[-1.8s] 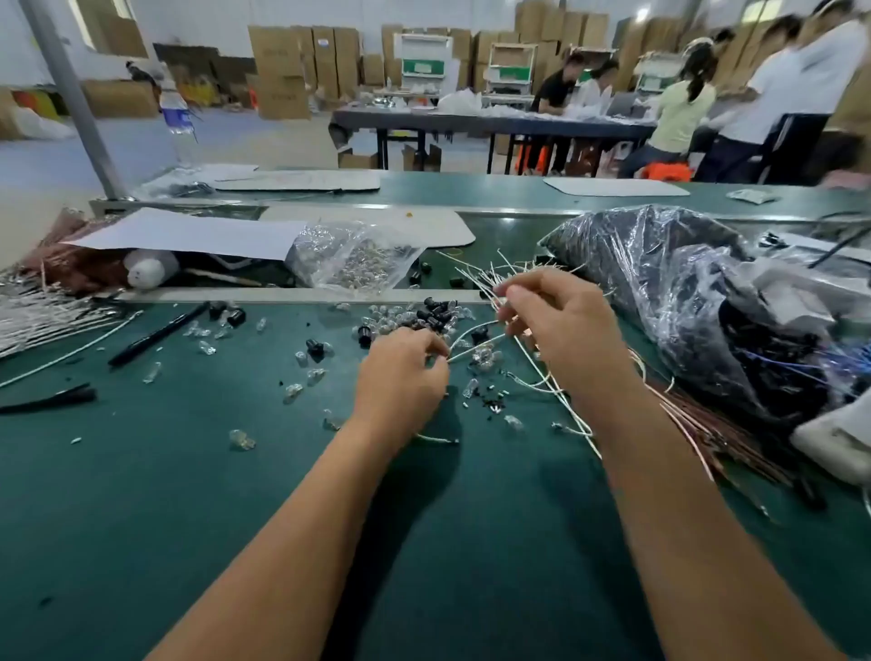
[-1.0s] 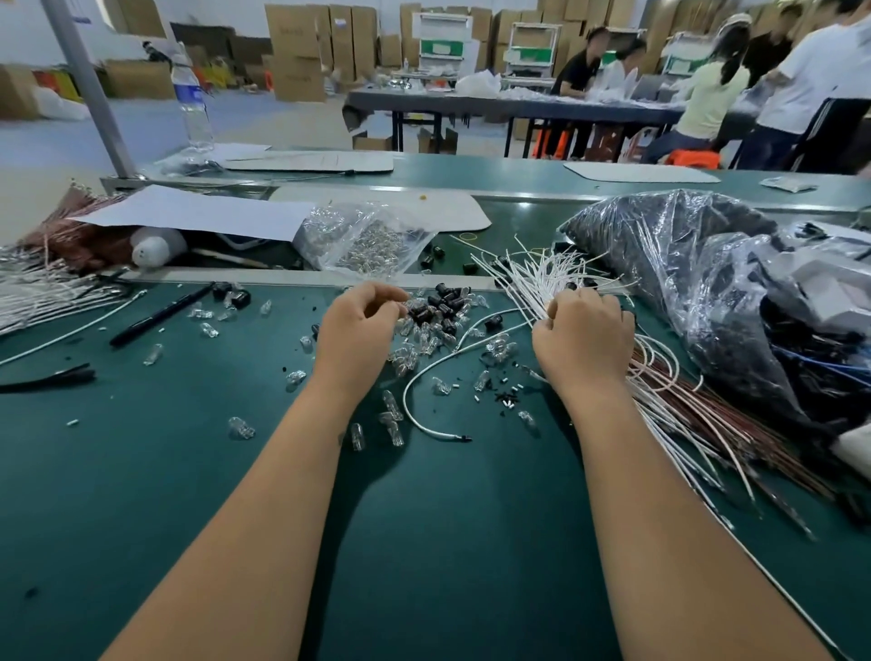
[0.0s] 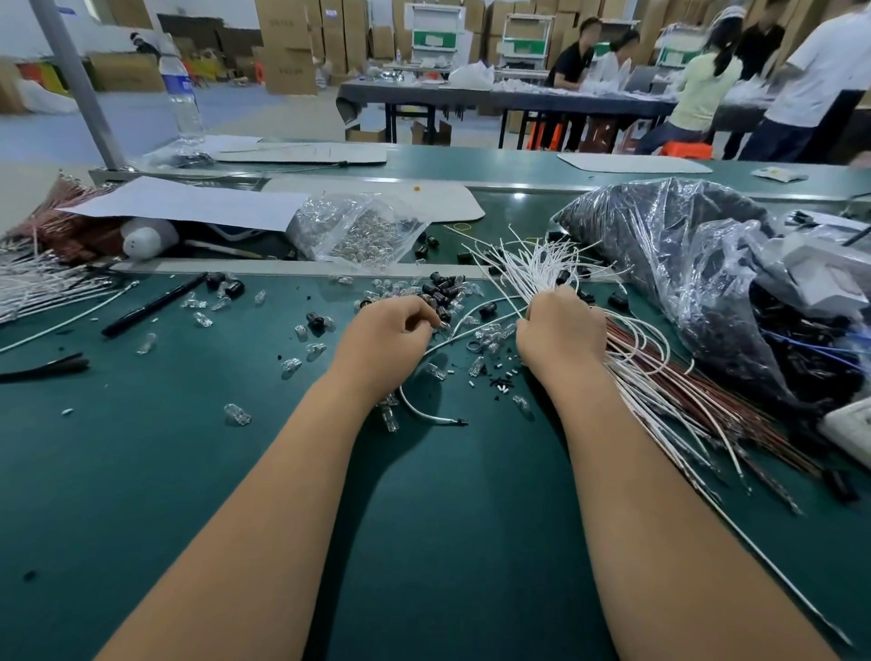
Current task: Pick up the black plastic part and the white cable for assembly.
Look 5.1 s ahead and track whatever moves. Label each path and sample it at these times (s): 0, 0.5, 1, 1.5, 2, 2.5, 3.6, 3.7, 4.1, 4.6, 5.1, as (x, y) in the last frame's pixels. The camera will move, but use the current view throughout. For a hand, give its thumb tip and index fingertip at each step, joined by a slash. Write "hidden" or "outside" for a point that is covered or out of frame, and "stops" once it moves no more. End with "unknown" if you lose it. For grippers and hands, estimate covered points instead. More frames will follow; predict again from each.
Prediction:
black plastic socket: hidden hidden hidden hidden hidden hidden (395, 287) (398, 287) (421, 292) (423, 300) (440, 288)
long white cable: hidden hidden hidden (454, 292) (596, 381) (465, 290) (426, 296) (427, 291) (436, 289) (547, 348) (402, 281)
left hand: (422, 323)/(440, 327) (408, 286)/(442, 240) (379, 280)/(371, 213) (432, 293)/(429, 299) (405, 282)/(412, 279) (409, 300)/(417, 299) (387, 296)/(387, 278) (389, 296)/(388, 279) (413, 306)/(411, 287) (407, 299)/(414, 288) (342, 278)/(362, 252)
right hand: (536, 316)/(535, 325) (492, 279)/(481, 282) (539, 257)/(535, 263) (490, 293)/(477, 268) (521, 294)/(508, 289) (475, 289)/(471, 286) (441, 299)/(433, 299) (445, 294)/(436, 294) (444, 288)/(439, 293) (425, 308)/(424, 296) (448, 287)/(448, 283)

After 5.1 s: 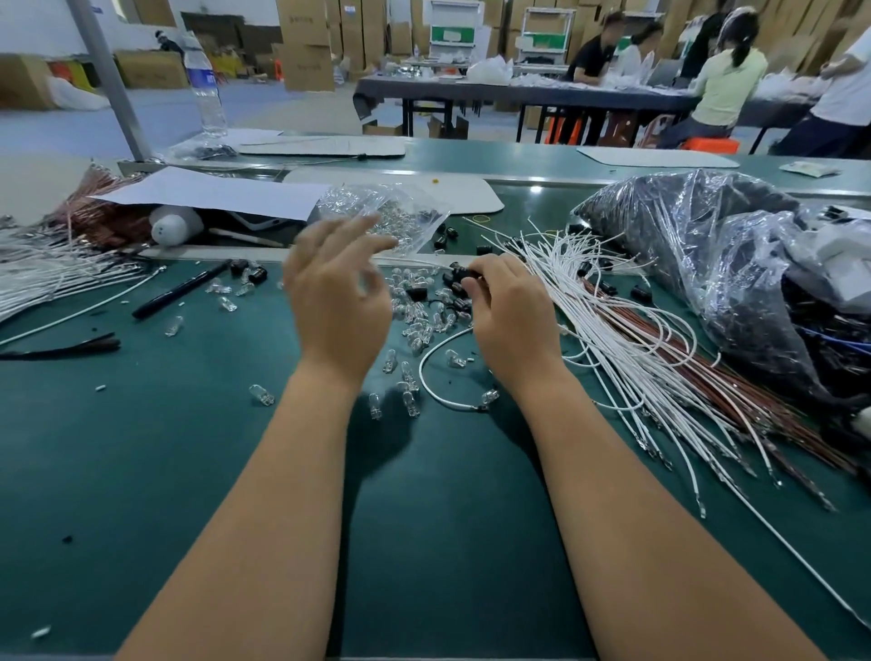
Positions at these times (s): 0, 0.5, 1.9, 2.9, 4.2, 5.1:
black plastic socket: (463, 277) (461, 272) (441, 279) (445, 282) (445, 284) (441, 291)
long white cable: (425, 268) (268, 303) (221, 370) (217, 360) (233, 359) (222, 361)
left hand: (365, 265)/(385, 239) (354, 266)/(370, 245) (421, 285)/(433, 283) (436, 287)/(435, 283) (431, 280)/(436, 283) (430, 284)/(433, 294)
right hand: (470, 276)/(470, 272) (470, 274)/(470, 283) (467, 275)/(464, 278) (462, 283)/(458, 280) (519, 305)/(550, 310) (631, 323)/(630, 318)

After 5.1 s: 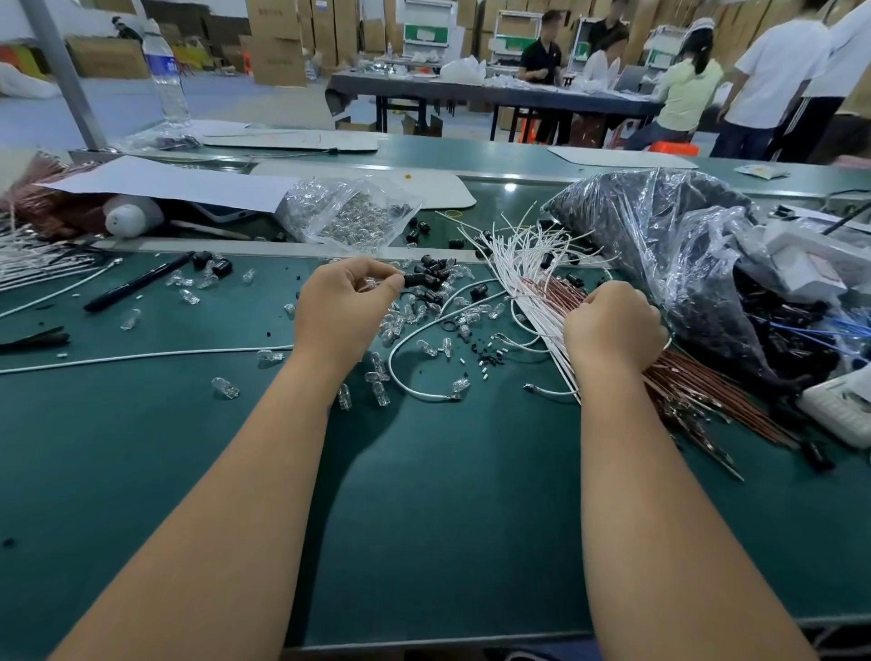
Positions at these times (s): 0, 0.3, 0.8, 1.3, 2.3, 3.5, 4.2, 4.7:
black plastic socket: (412, 279) (403, 282) (395, 280) (405, 281) (453, 274) (409, 273) (418, 284) (425, 287)
long white cable: (184, 352) (184, 354) (163, 363) (173, 362) (209, 308) (198, 341) (202, 347) (202, 355)
brown wire: hidden (662, 347) (434, 272) (440, 274) (378, 277) (377, 284) (389, 296) (394, 301)
left hand: (401, 273)/(404, 282) (393, 274)/(395, 280) (384, 272)/(388, 278) (393, 275)/(395, 281) (323, 280)/(330, 279) (394, 283)/(398, 296) (406, 293)/(402, 295) (412, 297)/(408, 302)
right hand: (598, 311)/(597, 307) (634, 269)/(629, 251) (460, 269)/(453, 263) (460, 275)/(451, 271) (462, 277)/(458, 263) (451, 274)/(454, 274) (446, 279)/(445, 275) (444, 283)/(440, 282)

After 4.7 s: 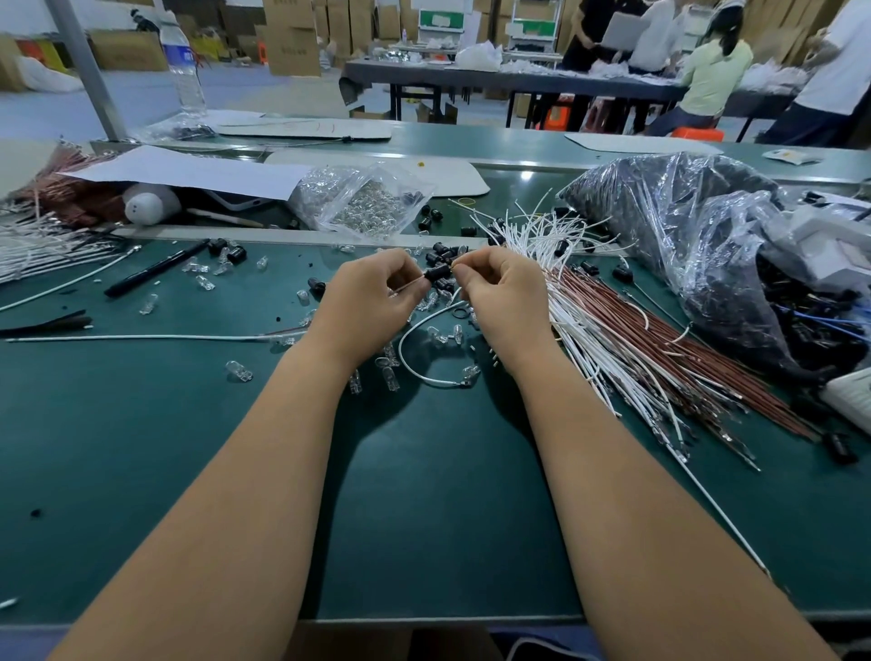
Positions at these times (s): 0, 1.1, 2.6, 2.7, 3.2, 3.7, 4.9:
black plastic socket: (437, 273) (432, 248) (433, 269) (432, 272) (435, 278) (435, 280) (395, 228)
long white cable: (218, 338) (204, 345) (196, 357) (196, 357) (198, 356) (201, 354) (202, 346)
brown wire: (406, 286) (398, 262) (280, 343) (280, 343) (280, 343) (275, 342) (273, 328)
small clear bulb: (471, 372) (471, 372) (454, 265) (450, 268) (449, 274) hidden (461, 249)
left hand: (424, 282)/(420, 287) (416, 259)/(423, 254) (420, 276)/(424, 275) (420, 277)/(422, 278) (422, 283)/(422, 287) (423, 286)/(425, 287) (396, 233)/(399, 228)
right hand: (456, 269)/(452, 268) (453, 252)/(450, 253) (465, 256)/(454, 263) (460, 256)/(452, 263) (450, 263)/(447, 267) (453, 266)/(453, 277) (471, 243)/(460, 248)

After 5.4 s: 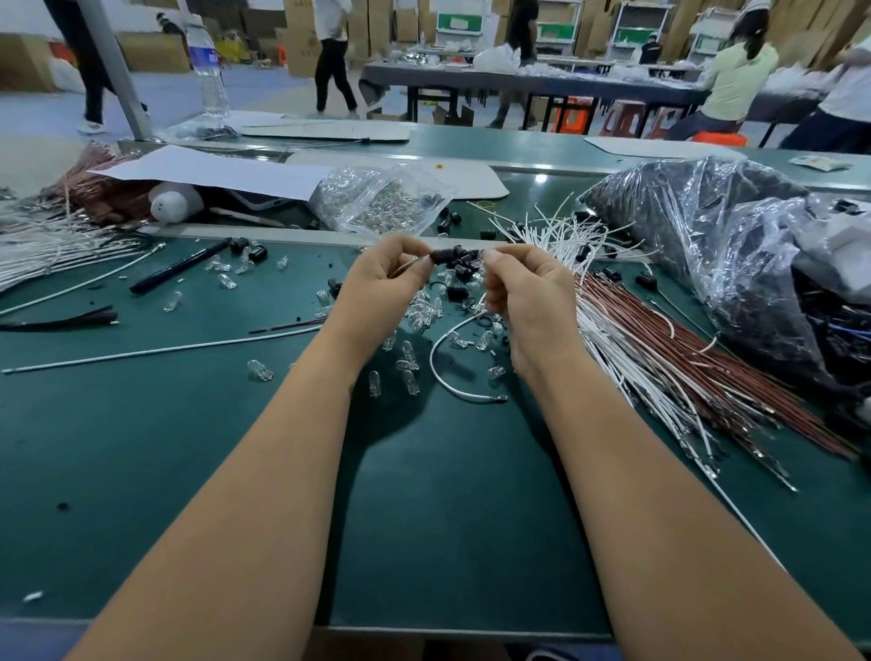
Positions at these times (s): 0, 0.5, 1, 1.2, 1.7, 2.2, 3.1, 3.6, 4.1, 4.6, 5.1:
black plastic socket: (442, 255) (450, 265) (453, 271) (452, 275) (451, 284) (450, 280) (453, 259) (457, 264) (470, 259) (489, 269) (545, 235)
long white cable: (218, 343) (211, 344) (212, 343) (217, 341) (224, 341) (223, 335) (247, 334) (252, 336) (274, 355) (272, 360) (283, 288)
brown wire: (297, 324) (298, 323) (299, 323) (296, 331) (296, 333) (293, 331) (306, 333) (307, 338) (328, 360) (337, 359) (489, 245)
small clear bulb: (480, 256) (471, 267) (470, 272) hidden hidden hidden hidden hidden hidden hidden hidden
left hand: (431, 261)/(438, 262) (436, 270)/(441, 272) (439, 273)/(439, 276) (437, 276)/(441, 278) (440, 284)/(444, 286) (440, 278)/(446, 286) (444, 261)/(449, 277) (448, 266)/(462, 274) (467, 271)/(475, 299) (475, 283)/(489, 292) (460, 241)/(453, 265)
right hand: (485, 257)/(483, 257) (480, 251)/(479, 266) (472, 260)/(474, 269) (470, 263)/(471, 274) (469, 276)/(472, 286) (469, 267)/(467, 279) (499, 240)/(466, 250) (474, 254)/(475, 252) (496, 233)/(460, 254) (488, 253)/(483, 271) (535, 210)/(515, 228)

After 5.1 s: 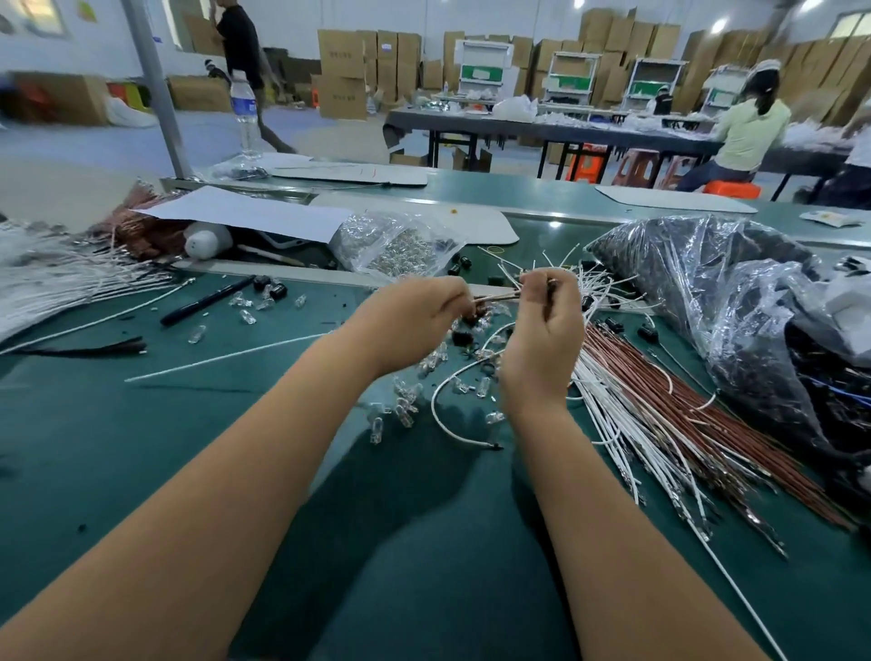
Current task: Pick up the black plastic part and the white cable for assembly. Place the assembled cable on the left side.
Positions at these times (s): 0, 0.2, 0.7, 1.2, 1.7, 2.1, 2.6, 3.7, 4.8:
black plastic socket: (550, 286) (564, 284) (362, 274) (172, 266) stops
long white cable: (299, 339) (222, 321) outside (36, 373) stops
brown wire: (493, 298) (440, 286) hidden hidden hidden hidden hidden hidden hidden
cluster of black sockets and clear bulbs: (263, 293) (263, 293) (263, 293) (268, 292) (313, 308) (329, 308) (387, 340) hidden hidden
long white cable: hidden hidden hidden hidden hidden hidden hidden (645, 445) (527, 440)
left hand: (466, 293)/(459, 315) (375, 276)/(372, 293) (117, 304)/(120, 329) (271, 324)/(255, 287) (322, 287)/(320, 287) (342, 290)/(350, 294) (412, 275)/(432, 273) (455, 315)/(476, 306) (439, 313)/(482, 258)
right hand: (536, 270)/(517, 286) (545, 267)/(527, 279) (414, 339)/(408, 314) (407, 346)/(399, 341) (274, 445)/(261, 409) (246, 450)/(226, 408) (475, 306)/(473, 304) (582, 304)/(564, 288) (496, 309)/(482, 309)

